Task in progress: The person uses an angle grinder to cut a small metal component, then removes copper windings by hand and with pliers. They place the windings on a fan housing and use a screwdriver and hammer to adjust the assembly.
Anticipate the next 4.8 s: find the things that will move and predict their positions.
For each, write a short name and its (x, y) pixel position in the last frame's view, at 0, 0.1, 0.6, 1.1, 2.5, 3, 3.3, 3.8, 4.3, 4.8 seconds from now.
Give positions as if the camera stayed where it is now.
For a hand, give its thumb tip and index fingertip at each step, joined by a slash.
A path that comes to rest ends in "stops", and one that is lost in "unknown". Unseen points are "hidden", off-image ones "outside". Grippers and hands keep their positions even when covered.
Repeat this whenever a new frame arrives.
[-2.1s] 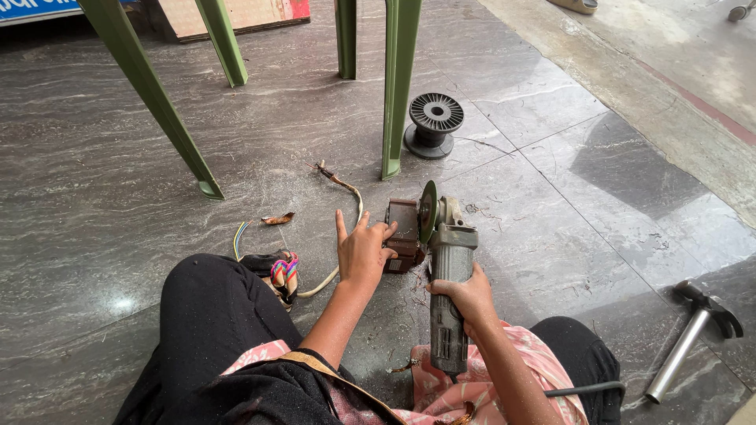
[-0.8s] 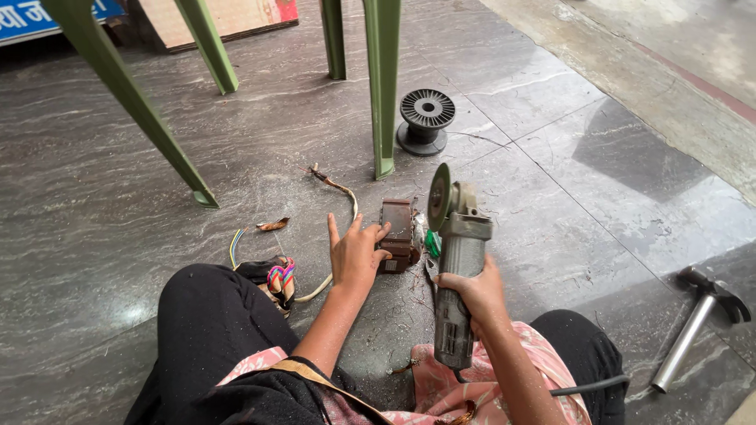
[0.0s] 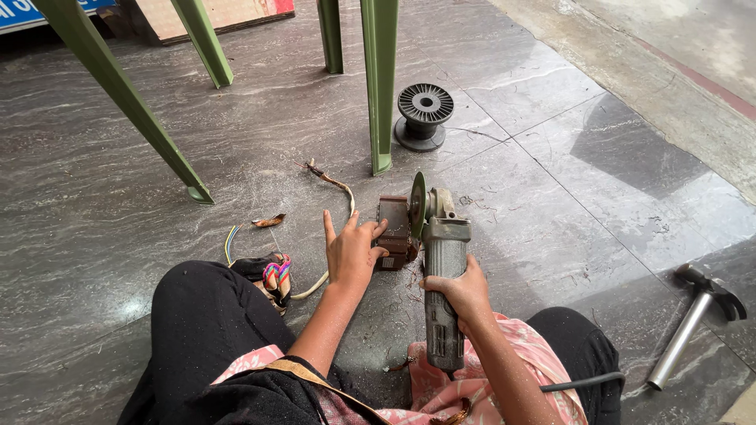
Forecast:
left hand: (385, 253)/(385, 226) (386, 253)/(385, 226) (389, 252)/(387, 226) (388, 250)/(385, 230) (389, 250)/(389, 227) (389, 248)/(389, 228) (389, 249)/(389, 227) (389, 246)/(388, 228) (386, 247)/(382, 224) (364, 251)/(354, 228)

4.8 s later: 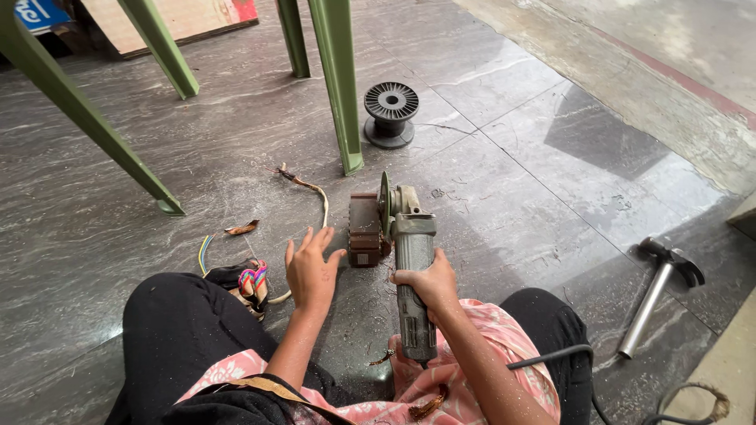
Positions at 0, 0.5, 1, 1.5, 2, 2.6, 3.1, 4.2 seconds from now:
grey angle grinder with green disc: (415, 260) (415, 261) (415, 260) (442, 247) (449, 267) (455, 283) (452, 279) (446, 267)
brown metal motor stator: (366, 230) (366, 230) (366, 230) (371, 229) (380, 236) (377, 242) (371, 240) (352, 240)
left hand: (342, 252)/(330, 230) (336, 239)/(323, 225) (326, 236)/(315, 226) (359, 234)/(348, 225) (378, 247)/(368, 244) (369, 258)/(360, 253) (369, 262)/(361, 253) (347, 217)/(351, 233)
right hand: (397, 277)/(423, 256) (396, 278)/(422, 256) (396, 278)/(423, 256) (423, 260)/(438, 240) (434, 281)/(446, 264) (441, 297)/(452, 284) (436, 289)/(447, 278) (430, 276)/(440, 264)

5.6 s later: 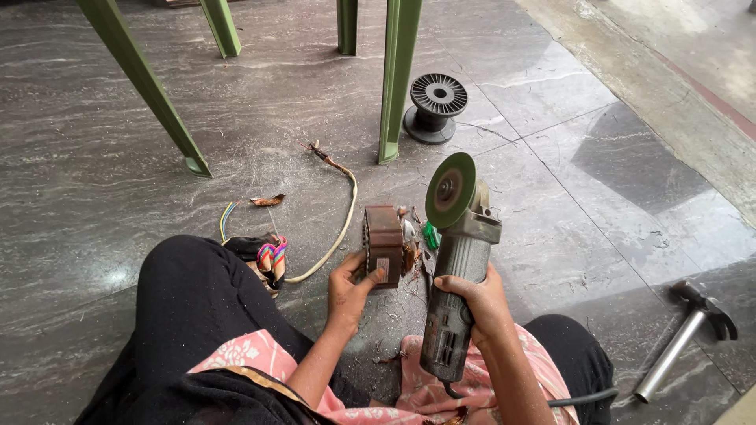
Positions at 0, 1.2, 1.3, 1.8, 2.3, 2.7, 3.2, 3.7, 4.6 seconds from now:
brown metal motor stator: (384, 246) (388, 222) stops
left hand: (385, 270)/(380, 250) (388, 234)/(381, 218) (388, 234)/(381, 218) (390, 233)/(384, 219) (389, 233)/(382, 217) (389, 233)/(381, 218) (391, 232)/(382, 220) stops
right hand: (442, 281)/(456, 260) (428, 288)/(442, 264) stops

